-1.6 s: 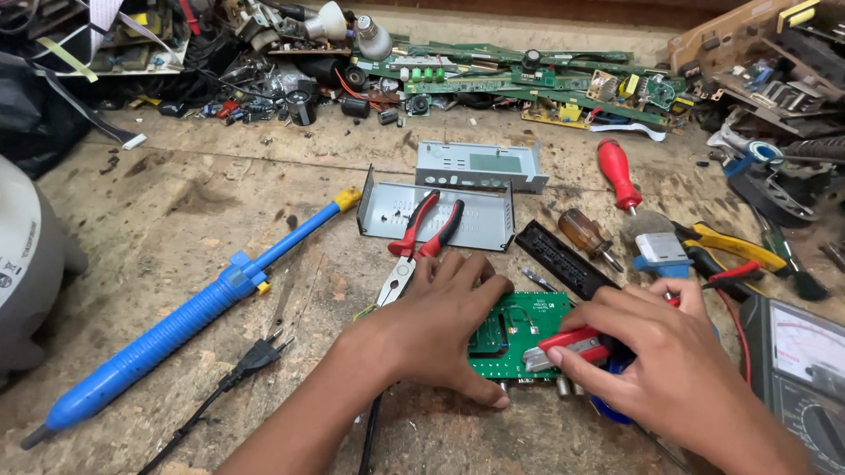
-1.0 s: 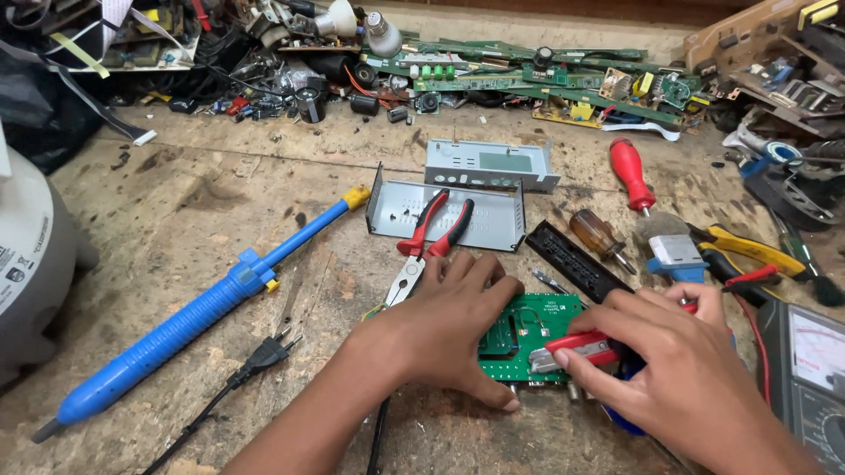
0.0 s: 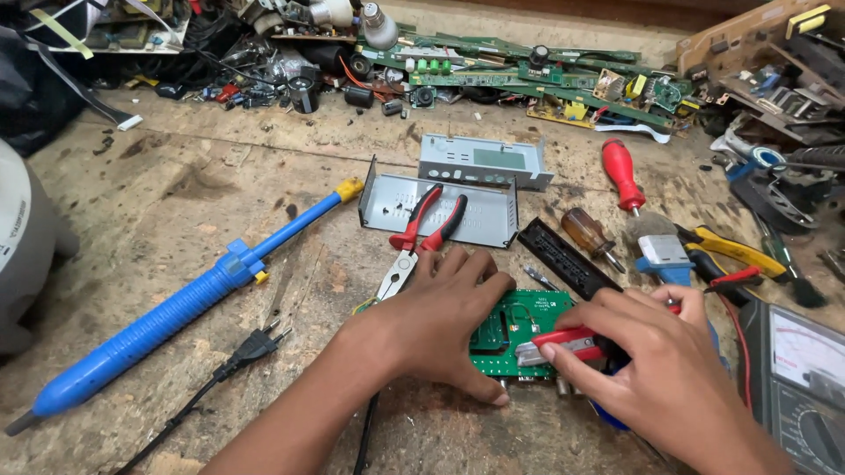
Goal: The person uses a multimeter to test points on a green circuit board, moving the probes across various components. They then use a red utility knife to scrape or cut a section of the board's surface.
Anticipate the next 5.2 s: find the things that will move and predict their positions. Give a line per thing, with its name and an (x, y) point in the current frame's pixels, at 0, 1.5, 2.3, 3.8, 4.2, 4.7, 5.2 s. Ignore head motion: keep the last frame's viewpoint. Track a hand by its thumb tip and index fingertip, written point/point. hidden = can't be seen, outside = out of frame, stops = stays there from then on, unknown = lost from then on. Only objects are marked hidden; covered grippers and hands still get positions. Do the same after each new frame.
red utility knife: (569, 346) (589, 348) stops
right hand: (547, 354)/(559, 341) (567, 352)/(581, 340) (564, 351)/(577, 339) (568, 350)/(579, 342) (568, 355)/(576, 344) (564, 350)/(575, 338) (564, 346)/(575, 341)

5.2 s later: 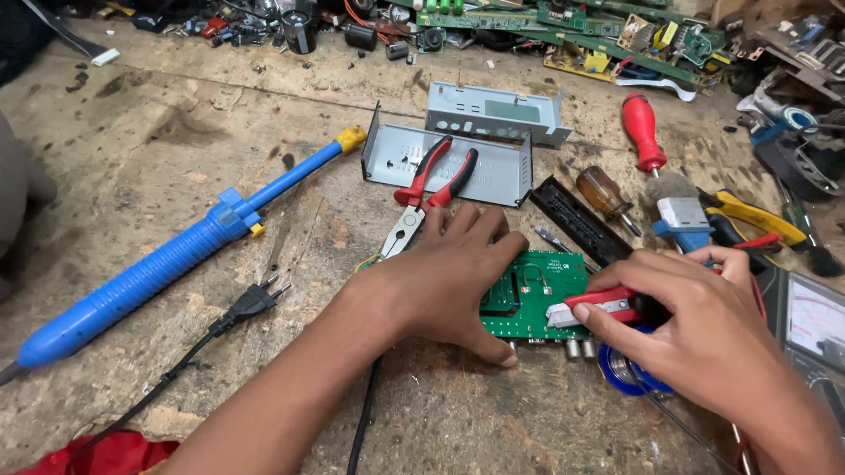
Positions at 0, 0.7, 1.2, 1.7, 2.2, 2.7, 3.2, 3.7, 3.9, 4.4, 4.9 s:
red utility knife: (599, 307) (584, 309) (585, 310) (574, 308) (575, 311) (575, 313) (575, 309) (575, 308) (572, 313) (574, 312) (589, 281)
left hand: (506, 367)/(515, 260) (508, 372)/(516, 261) (510, 372)/(517, 261) (510, 373)/(519, 262) (512, 376)/(515, 261) (517, 271)/(521, 264) stops
right hand: (577, 309)/(589, 304) (566, 314)/(576, 303) (568, 317)/(576, 307) (559, 312)/(569, 302) (560, 317)/(566, 307) (558, 321)/(562, 311) (561, 320)/(568, 309) (559, 320)/(566, 309) (557, 323)/(562, 312) (558, 318)/(567, 306) (579, 293)/(580, 276)

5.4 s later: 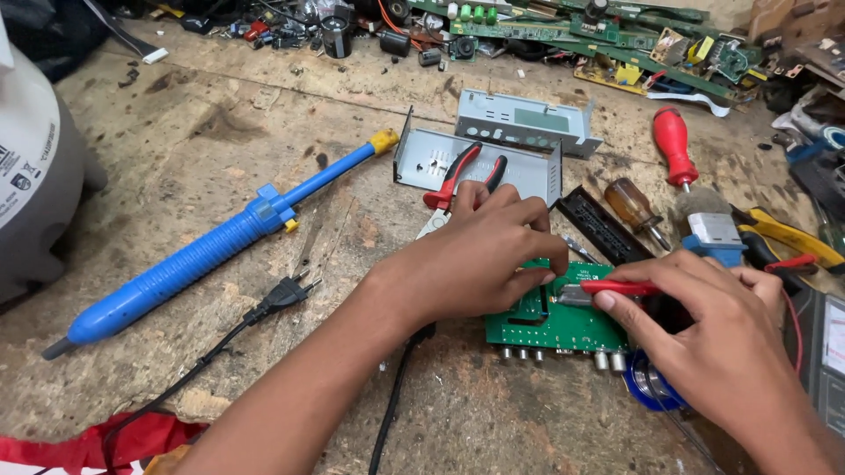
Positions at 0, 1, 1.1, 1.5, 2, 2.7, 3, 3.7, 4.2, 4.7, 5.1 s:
red utility knife: (613, 292) (643, 284) (640, 287) (631, 295) (624, 300) (623, 301) (626, 301) (626, 300) (628, 299) (623, 301) (621, 296)
green circuit board: (552, 307) (528, 316) stops
left hand: (543, 280)/(556, 278) (506, 267)/(535, 287) (511, 271)/(534, 294) (560, 347)/(565, 273) (543, 368)/(560, 278) (544, 370)/(558, 287) stops
right hand: (603, 302)/(606, 286) (633, 289)/(641, 276) (629, 292)/(637, 280) (621, 304)/(626, 287) (610, 306)/(610, 299) (611, 307)/(610, 301) (612, 305)/(610, 303) (614, 303)/(612, 302) (614, 303)/(613, 298) (608, 307)/(606, 305) (610, 305)/(610, 296)

